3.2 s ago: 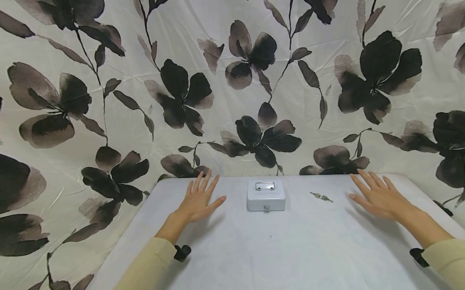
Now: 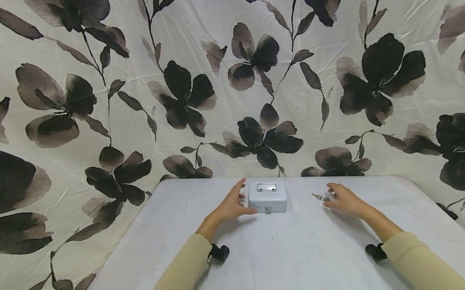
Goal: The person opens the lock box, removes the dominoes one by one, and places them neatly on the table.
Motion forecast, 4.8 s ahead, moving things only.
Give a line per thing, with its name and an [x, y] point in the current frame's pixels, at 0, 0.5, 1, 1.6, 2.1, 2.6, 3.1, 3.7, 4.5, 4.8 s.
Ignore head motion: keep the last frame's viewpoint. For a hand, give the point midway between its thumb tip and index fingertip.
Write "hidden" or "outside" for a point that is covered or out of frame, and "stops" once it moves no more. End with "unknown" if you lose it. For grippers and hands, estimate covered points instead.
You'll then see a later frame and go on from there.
small silver keys on a ring: [323, 198] [323, 198] [321, 197] [321, 198] [320, 198] [318, 196] [309, 195] [295, 202] [278, 210] [275, 208]
right hand: [316, 194] [315, 195] [314, 197] [313, 197] [311, 198] [309, 195] [301, 193] [288, 202] [272, 211] [269, 209]

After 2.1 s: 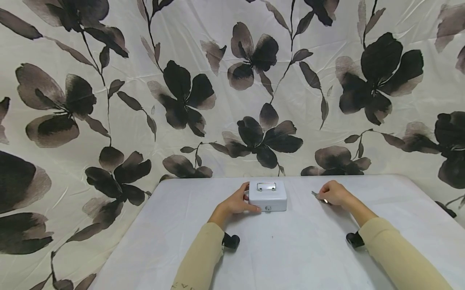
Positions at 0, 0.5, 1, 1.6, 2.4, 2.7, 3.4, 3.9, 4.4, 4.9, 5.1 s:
small silver keys on a ring: [320, 197] [318, 195] [308, 194] [295, 201] [278, 209] [275, 207] [273, 206] stops
right hand: [311, 197] [309, 194] [300, 192] [288, 201] [272, 210] [269, 208] [269, 208] [265, 208] stops

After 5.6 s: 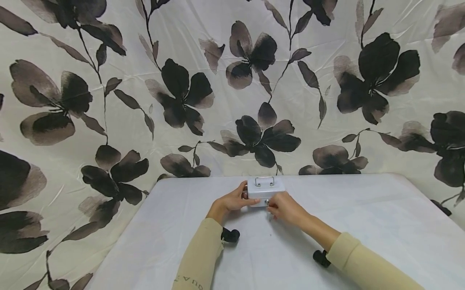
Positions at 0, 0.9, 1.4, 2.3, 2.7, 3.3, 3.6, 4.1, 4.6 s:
right hand: [262, 210] [260, 209] [260, 208] [259, 208] [258, 208] [258, 207] [261, 208] [272, 204] [278, 199]

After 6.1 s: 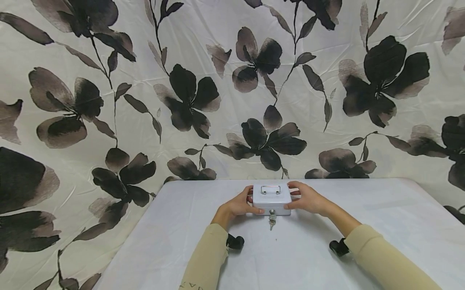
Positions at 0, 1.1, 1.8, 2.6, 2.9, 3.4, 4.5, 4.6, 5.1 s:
right hand: [277, 194] [276, 194] [277, 194] [276, 191] [276, 190] [277, 184] [278, 175] stops

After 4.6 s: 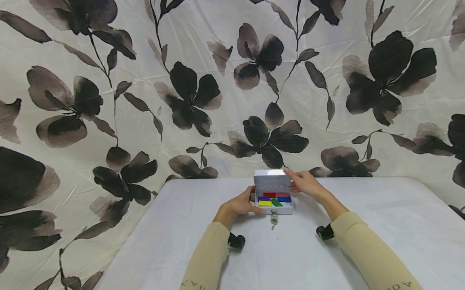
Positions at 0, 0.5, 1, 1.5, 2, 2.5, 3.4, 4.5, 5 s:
right hand: [280, 173] [279, 171] [280, 172] [279, 174] [278, 185] [272, 193] [266, 201] stops

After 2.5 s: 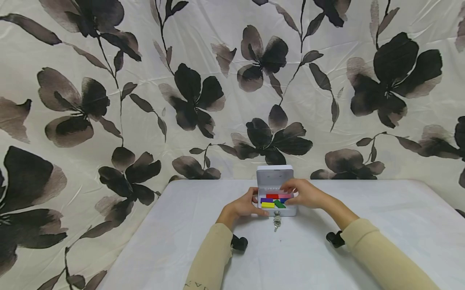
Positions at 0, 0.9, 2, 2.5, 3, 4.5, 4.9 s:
green domino: [279, 205] [278, 203] [278, 202] [276, 200] [278, 194] [303, 193] [304, 196]
right hand: [275, 195] [269, 203] [269, 203] [268, 200] [269, 195] [293, 195] [294, 198]

